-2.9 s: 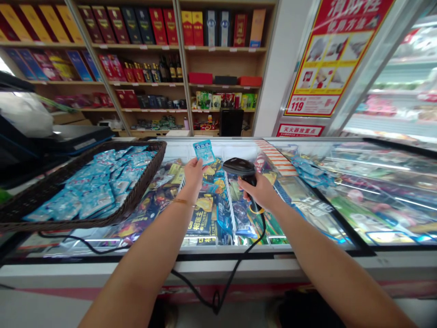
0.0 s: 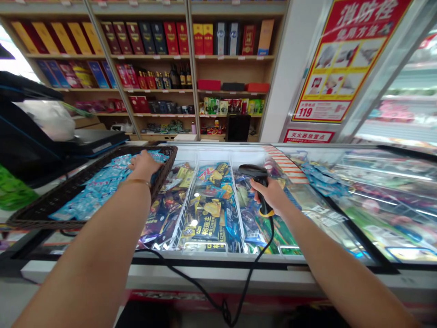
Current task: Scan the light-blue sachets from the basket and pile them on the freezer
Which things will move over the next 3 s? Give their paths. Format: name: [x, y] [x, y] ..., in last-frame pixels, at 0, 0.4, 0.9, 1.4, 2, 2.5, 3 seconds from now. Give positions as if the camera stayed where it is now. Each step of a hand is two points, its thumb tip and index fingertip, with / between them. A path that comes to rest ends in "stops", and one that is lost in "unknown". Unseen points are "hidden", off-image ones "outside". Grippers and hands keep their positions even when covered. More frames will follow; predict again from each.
black and yellow barcode scanner: [259, 179] [257, 179] [258, 178] [255, 179] [256, 179] [316, 170] [373, 179]
light-blue sachet: hidden [166, 135] [219, 161] [222, 160] [222, 162] [256, 157] [309, 164]
left hand: [164, 165]/[146, 154] [169, 139]/[169, 141] [217, 162]/[215, 162] [220, 165]/[218, 163] [219, 166]/[217, 164] [254, 162]/[250, 160] [299, 163]/[296, 161]
right hand: [247, 181]/[254, 186] [248, 183]/[252, 185] [248, 182]/[252, 183] [246, 186]/[251, 188] [247, 185]/[251, 188] [302, 173]/[307, 178] [354, 177]/[359, 181]

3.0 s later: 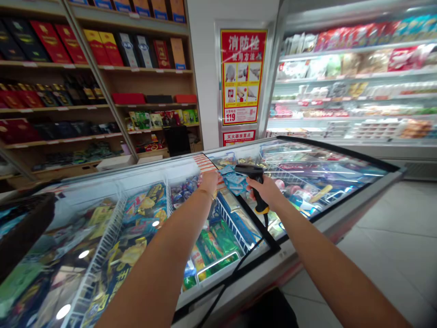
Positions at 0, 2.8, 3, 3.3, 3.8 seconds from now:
black and yellow barcode scanner: [255, 178] [169, 212] [168, 211] [164, 213] [162, 215]
left hand: [218, 171]/[215, 170] [130, 204]/[118, 205] [131, 207]/[118, 210] [128, 205]/[123, 205] [126, 206]/[124, 205]
right hand: [244, 180]/[249, 181] [158, 221]/[166, 218] [157, 222]/[164, 218] [153, 227]/[162, 223] [150, 230]/[161, 228]

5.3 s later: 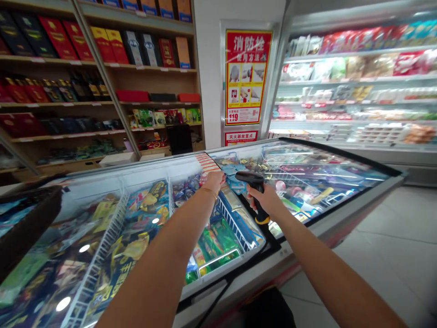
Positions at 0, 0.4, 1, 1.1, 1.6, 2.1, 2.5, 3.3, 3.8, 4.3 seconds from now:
black and yellow barcode scanner: [255, 185] [218, 187] [164, 204] [170, 203] [171, 206] [170, 206] [171, 207] [171, 207] [166, 209] [164, 210]
light-blue sachet: hidden hidden hidden hidden hidden [20, 220] outside [80, 201] [118, 197] [121, 195]
right hand: [244, 188]/[249, 192] [208, 192]/[214, 194] [151, 212]/[163, 211] [156, 212]/[168, 211] [157, 215]/[169, 213] [157, 216]/[168, 214] [158, 217]/[169, 214] [158, 218]/[167, 214] [156, 221]/[164, 218] [153, 225]/[164, 223]

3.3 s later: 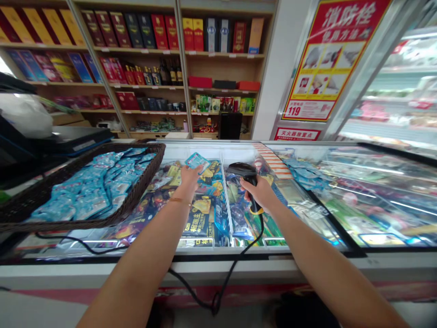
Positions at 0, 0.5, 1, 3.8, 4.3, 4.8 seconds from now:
light-blue sachet: [181, 155] [201, 159] [205, 158] hidden hidden hidden
light-blue sachet: hidden hidden hidden hidden [127, 146] [194, 161]

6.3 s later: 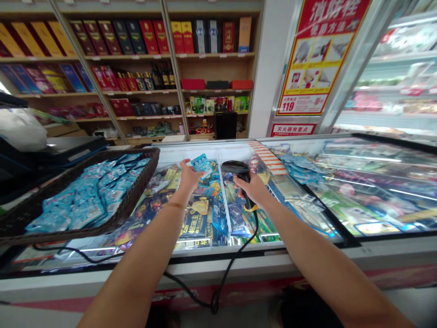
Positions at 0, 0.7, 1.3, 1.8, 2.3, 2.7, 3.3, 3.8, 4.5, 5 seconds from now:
black and yellow barcode scanner: [241, 174] [237, 176] [236, 177] [276, 167] [360, 171] [332, 168] [236, 162] [237, 174] stops
light-blue sachet: [201, 165] [198, 163] [199, 164] [223, 160] hidden hidden hidden hidden hidden hidden
light-blue sachet: hidden hidden hidden hidden hidden hidden hidden hidden [188, 165] [198, 173]
left hand: [204, 174]/[194, 162] [200, 167]/[192, 165] [200, 169]/[193, 165] [222, 166]/[217, 161] unknown
right hand: [231, 179]/[236, 180] [228, 184]/[234, 187] [228, 187]/[234, 188] [264, 171]/[269, 173] [342, 173]/[349, 176] [317, 170]/[321, 173] [228, 166]/[233, 170] [228, 177]/[233, 180] stops

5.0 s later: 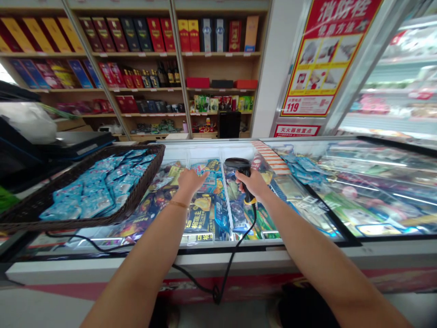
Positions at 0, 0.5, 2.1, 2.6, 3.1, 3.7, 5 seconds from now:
black and yellow barcode scanner: [242, 170] [239, 172] [283, 168] [363, 178] [309, 171] [236, 170] [240, 176]
light-blue sachet: [202, 170] [201, 164] [236, 155] hidden hidden hidden hidden
left hand: [207, 173]/[198, 174] [198, 166]/[195, 167] [230, 157]/[228, 157] unknown
right hand: [234, 174]/[240, 177] [230, 177]/[236, 180] [272, 171]/[278, 174] [346, 180]/[351, 182] [297, 174]/[303, 178] [227, 173]/[233, 175] [231, 179]/[237, 181]

